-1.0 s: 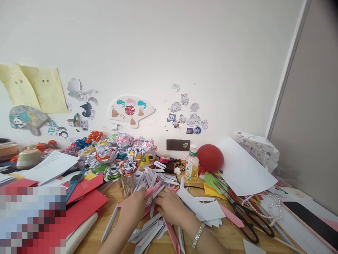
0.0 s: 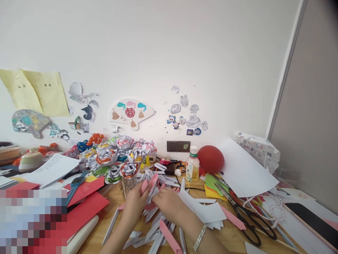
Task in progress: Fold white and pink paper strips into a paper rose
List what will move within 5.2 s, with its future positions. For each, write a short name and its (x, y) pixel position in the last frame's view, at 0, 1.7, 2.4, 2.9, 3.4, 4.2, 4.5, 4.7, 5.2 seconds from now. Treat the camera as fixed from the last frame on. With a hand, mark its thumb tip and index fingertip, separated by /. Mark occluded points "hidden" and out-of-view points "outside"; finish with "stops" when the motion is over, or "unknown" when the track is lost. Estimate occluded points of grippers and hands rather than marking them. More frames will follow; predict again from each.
bunch of folded pink paper strips: (148, 185) (161, 191) (159, 188) (159, 190) (145, 185) (157, 188) (159, 190) (161, 191) (157, 187)
folded white paper strip: hidden hidden hidden hidden hidden (167, 205) (167, 188) (173, 178) hidden
right hand: (155, 203)/(154, 205) (166, 183)/(166, 187) (164, 181)/(163, 184) (164, 184)/(162, 183) (156, 226)/(156, 232) (164, 184)/(162, 180) (171, 177)/(172, 172) (180, 170)/(182, 167) (166, 185)/(164, 180)

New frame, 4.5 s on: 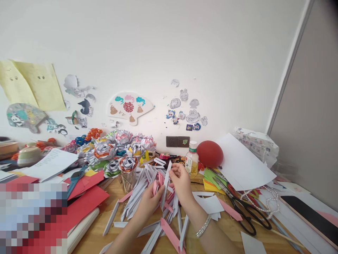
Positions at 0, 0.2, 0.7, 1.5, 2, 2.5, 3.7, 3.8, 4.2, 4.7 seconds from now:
bunch of folded pink paper strips: (158, 183) (160, 185) (156, 181) (149, 178) (148, 178) (154, 180) (162, 183) (163, 182) (166, 180) (166, 180)
folded white paper strip: (166, 182) (172, 173) hidden hidden hidden hidden hidden hidden hidden hidden
left hand: (164, 185)/(163, 191) (167, 187)/(166, 193) (162, 182)/(158, 191) (159, 178)/(156, 188) (156, 178)/(154, 187) (161, 181)/(158, 185) (166, 187)/(171, 202) (166, 187)/(171, 198) (171, 191)/(170, 181) (168, 188)/(169, 180)
right hand: (170, 171)/(171, 167) (179, 165)/(181, 162) (165, 179)/(163, 174) (161, 191)/(159, 187) (162, 193)/(161, 194) (161, 179)/(159, 181) (165, 174)/(161, 172) (167, 173)/(162, 169) (172, 167)/(170, 158) (171, 167)/(171, 157)

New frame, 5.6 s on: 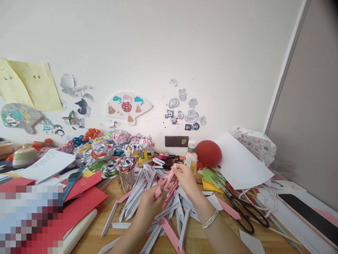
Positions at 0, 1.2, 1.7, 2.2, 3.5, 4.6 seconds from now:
bunch of folded pink paper strips: (166, 181) (154, 194) (153, 194) (156, 187) (158, 182) (158, 186)
left hand: (168, 191)/(169, 182) (158, 178)/(158, 196) (153, 180)/(153, 193) (159, 191)/(151, 198) (145, 191)/(151, 183) (161, 187)/(161, 195)
right hand: (172, 165)/(171, 170) (155, 183)/(156, 184) (152, 187)/(152, 190) (167, 191)/(159, 190) (169, 178)/(167, 170) (164, 177)/(160, 171)

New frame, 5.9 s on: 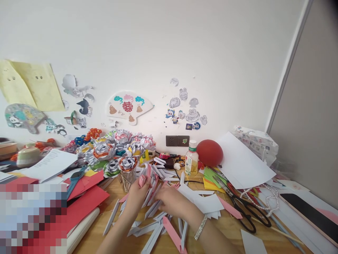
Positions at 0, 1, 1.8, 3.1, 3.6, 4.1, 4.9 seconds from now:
bunch of folded pink paper strips: (147, 179) hidden (154, 180) (150, 179) (146, 178) (147, 178) (156, 182)
right hand: (161, 204)/(155, 204) (167, 171)/(161, 172) (163, 179)/(159, 180) (163, 180)/(162, 171) (162, 194)/(161, 195) (167, 174)/(161, 174) (162, 178)/(160, 175)

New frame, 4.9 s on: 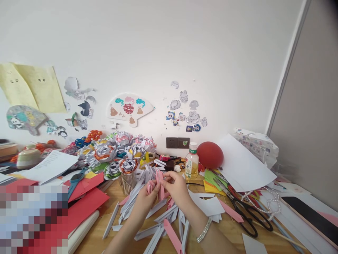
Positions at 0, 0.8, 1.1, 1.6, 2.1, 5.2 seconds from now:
bunch of folded pink paper strips: (156, 185) (159, 189) (157, 189) (157, 190) (157, 190) (182, 225)
left hand: (162, 182)/(163, 184) (165, 185)/(164, 198) (164, 183)/(162, 196) (164, 184)/(166, 196) (165, 184)/(164, 197) (179, 204)/(184, 198)
right hand: (162, 181)/(160, 177) (163, 179)/(161, 169) (162, 200)/(160, 169) (162, 213)/(160, 169) (163, 213)/(158, 172) (183, 203)/(185, 207)

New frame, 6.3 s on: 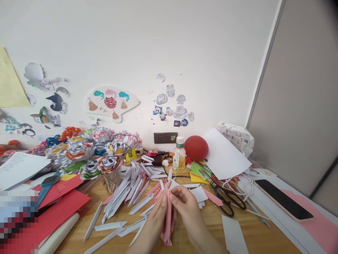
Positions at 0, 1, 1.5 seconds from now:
left hand: (170, 196)/(174, 191) (177, 200)/(178, 213) unknown
right hand: (170, 194)/(169, 195) (175, 192)/(171, 189) (174, 192)/(170, 188)

